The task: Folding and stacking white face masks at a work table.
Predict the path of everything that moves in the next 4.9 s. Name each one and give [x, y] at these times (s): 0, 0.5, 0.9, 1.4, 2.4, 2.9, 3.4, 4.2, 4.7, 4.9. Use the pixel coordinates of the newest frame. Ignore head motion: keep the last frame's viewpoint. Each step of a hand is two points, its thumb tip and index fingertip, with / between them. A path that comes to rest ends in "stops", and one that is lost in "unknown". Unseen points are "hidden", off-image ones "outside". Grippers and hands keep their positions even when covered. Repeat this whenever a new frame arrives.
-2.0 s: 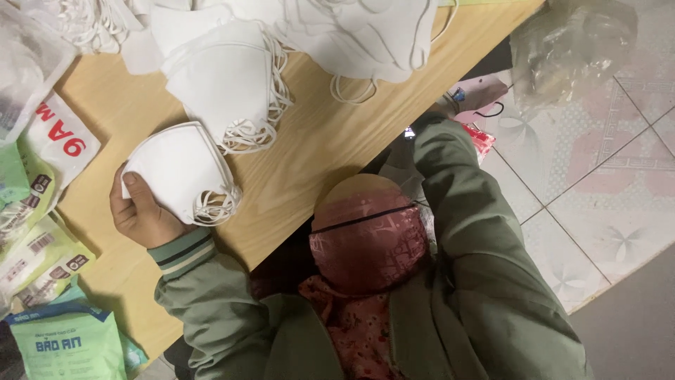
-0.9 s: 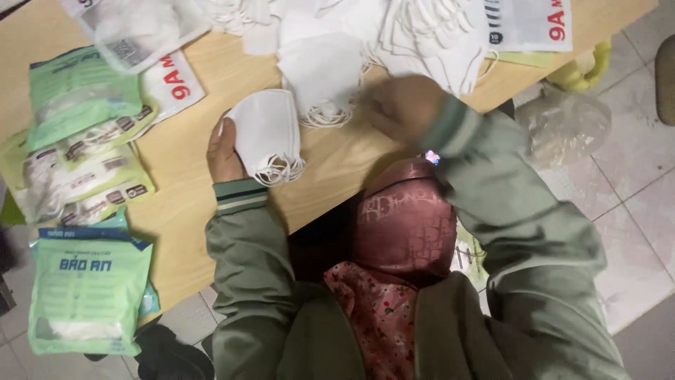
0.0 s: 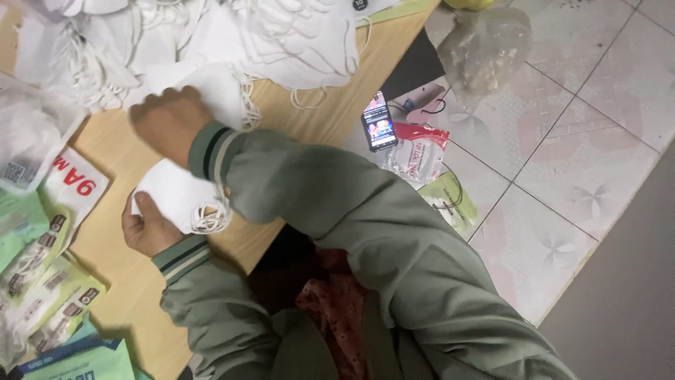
stack of white face masks: [181, 197] [167, 190] [166, 186] [198, 202] [189, 192] [193, 205] [193, 201] [189, 188] [185, 190] [189, 200]
white face mask: [206, 93] [146, 219] [171, 258] [184, 185] [183, 183] hidden hidden hidden hidden hidden
white face mask: hidden hidden hidden hidden [194, 108] [171, 163] [177, 187] [182, 180] hidden hidden
white face mask: hidden hidden hidden hidden hidden hidden hidden [184, 107] [131, 119] [136, 166]
left hand: [140, 194]/[138, 194] [151, 192]/[144, 183] [177, 190]/[171, 180] [123, 204]/[144, 184] [132, 197]/[143, 186] [130, 196]/[137, 184] [125, 197]/[138, 187] [131, 195]/[141, 185] [131, 198]/[127, 191] [134, 198]/[111, 193]
right hand: [158, 124]/[157, 126] [156, 249]/[152, 254] [150, 252]/[126, 250] [172, 172]/[173, 162] [203, 85]/[198, 79] [161, 130]/[161, 127] [168, 171]/[165, 162] [201, 98]/[191, 77] [145, 111]/[132, 98] [143, 158]/[119, 145]

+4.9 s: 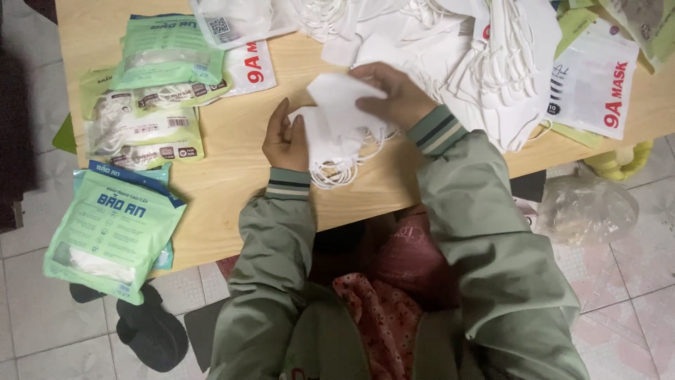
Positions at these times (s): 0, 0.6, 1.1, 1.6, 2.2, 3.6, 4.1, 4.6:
stack of white face masks: [329, 150] [331, 147] [332, 138] [335, 140] stops
white face mask: [346, 102] [327, 129] [332, 127] [335, 128] [338, 131] hidden hidden hidden
white face mask: hidden [380, 86] [380, 86] [375, 83] [376, 72] [337, 130] stops
left hand: [297, 118]/[286, 102] [293, 118]/[302, 129] [298, 118]/[296, 110] [307, 119]/[304, 105] [309, 121]/[305, 107] stops
right hand: [358, 102]/[350, 81] [330, 130]/[327, 97] [393, 90]/[401, 66] [399, 90]/[401, 65] [399, 69]/[404, 59] [386, 81]/[388, 66] [400, 89]/[397, 75] [404, 85]/[398, 71]

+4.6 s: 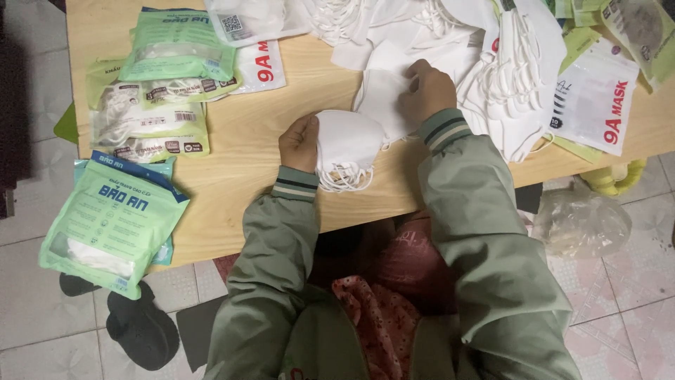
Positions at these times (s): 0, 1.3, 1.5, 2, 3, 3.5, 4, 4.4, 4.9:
white face mask: [384, 91] [352, 138] [352, 136] [352, 136] [353, 138] hidden hidden hidden hidden
white face mask: hidden hidden [381, 95] [380, 94] [391, 71] [357, 140] stops
right hand: [412, 94]/[407, 80] [371, 99]/[368, 96] [398, 96]/[405, 81] [407, 98]/[402, 91] [422, 49]/[425, 50] [366, 114]/[362, 112] [360, 112]/[357, 112] [402, 93]/[408, 71] [409, 76]/[410, 75]

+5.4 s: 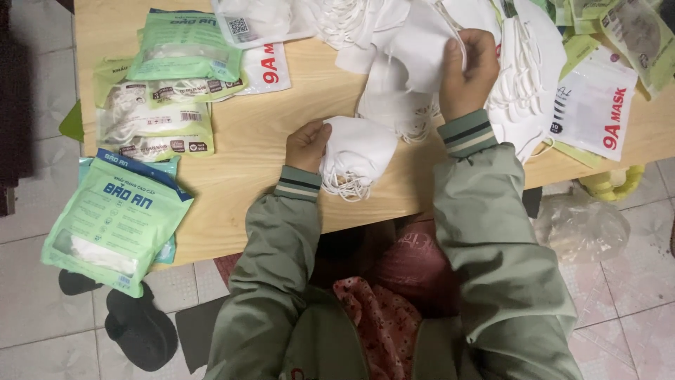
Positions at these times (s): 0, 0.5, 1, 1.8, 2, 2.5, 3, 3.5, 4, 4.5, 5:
stack of white face masks: [356, 152] [355, 157] [357, 158] [358, 153] [358, 152] [341, 165] [338, 165] [360, 154] stops
white face mask: [418, 47] [360, 143] [358, 146] [360, 143] [360, 142] hidden hidden hidden hidden hidden hidden
white face mask: hidden hidden [392, 76] [391, 84] [392, 75] [359, 134] [365, 135] [362, 144] [362, 143] [362, 143] hidden
white face mask: hidden hidden hidden hidden hidden [392, 89] [392, 89] [392, 89] [390, 87] [399, 72] [363, 144]
right hand: [452, 40]/[454, 40] [370, 119]/[372, 115] [365, 126]/[364, 121] [423, 78]/[424, 57] [417, 63]/[419, 62] [356, 166]/[352, 157] [346, 167]/[343, 157] [410, 91]/[418, 68] [424, 79]/[417, 72] [430, 71]/[435, 70] [393, 116]/[393, 108]

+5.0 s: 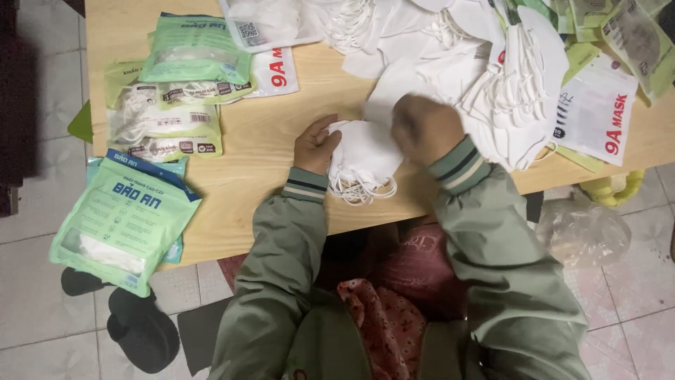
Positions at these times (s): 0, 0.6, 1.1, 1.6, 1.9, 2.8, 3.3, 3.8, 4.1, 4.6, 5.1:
stack of white face masks: [363, 158] [356, 166] [360, 161] [340, 151] [342, 147] [369, 148] stops
white face mask: [395, 87] [356, 143] [345, 145] [333, 139] [335, 134] [363, 136] [360, 134] hidden hidden hidden hidden
white face mask: hidden hidden hidden hidden hidden [396, 86] [389, 84] [422, 89] [422, 88] [418, 87] [430, 93]
left hand: [342, 132]/[338, 115] [330, 150]/[339, 114] [348, 132]/[348, 114] [324, 124]/[320, 109] [322, 120]/[319, 108] [348, 138]/[346, 130] [345, 137]/[344, 128] [346, 137]/[345, 129] [344, 137]/[343, 129] [348, 135]/[348, 127] [346, 135]/[349, 127]
right hand: [397, 120]/[397, 112] [360, 139]/[361, 107] [354, 143]/[347, 104] [365, 118]/[358, 113] [363, 117]/[362, 112] [412, 96]/[419, 74] [405, 100]/[404, 80] [440, 106]/[452, 76] [441, 98]/[455, 60] [442, 82]/[444, 66] [454, 73]/[453, 80]

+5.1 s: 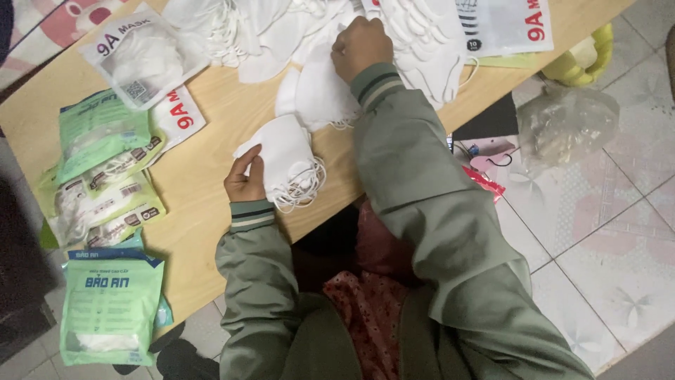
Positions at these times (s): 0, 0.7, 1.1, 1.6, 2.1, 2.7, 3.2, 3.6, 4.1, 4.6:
stack of white face masks: [283, 158] [280, 181] [285, 164] [284, 161] [277, 159] [266, 139] [301, 126] [301, 126] [233, 165] [241, 177]
white face mask: [325, 76] [281, 133] [277, 152] [279, 150] [271, 148] hidden hidden hidden hidden hidden
white face mask: hidden hidden hidden [322, 81] [305, 67] [257, 142] [244, 165] [224, 169] [221, 169] [234, 178]
left hand: [257, 156]/[258, 147] [228, 160]/[248, 150] [246, 157]/[256, 162] [250, 158]/[254, 178] [239, 160]/[235, 155] [226, 156]/[239, 156] [230, 162]/[234, 150] [203, 173]/[201, 164] [192, 181]/[191, 173] [204, 184]/[221, 182]
right hand: [337, 47]/[340, 53] [250, 163]/[251, 155] [275, 111]/[273, 107] [344, 68]/[341, 61] [313, 51]/[319, 54] [244, 172]/[246, 171] [241, 144]/[236, 137] [242, 161]/[229, 141] [253, 147]/[255, 146] [253, 153]/[256, 149]

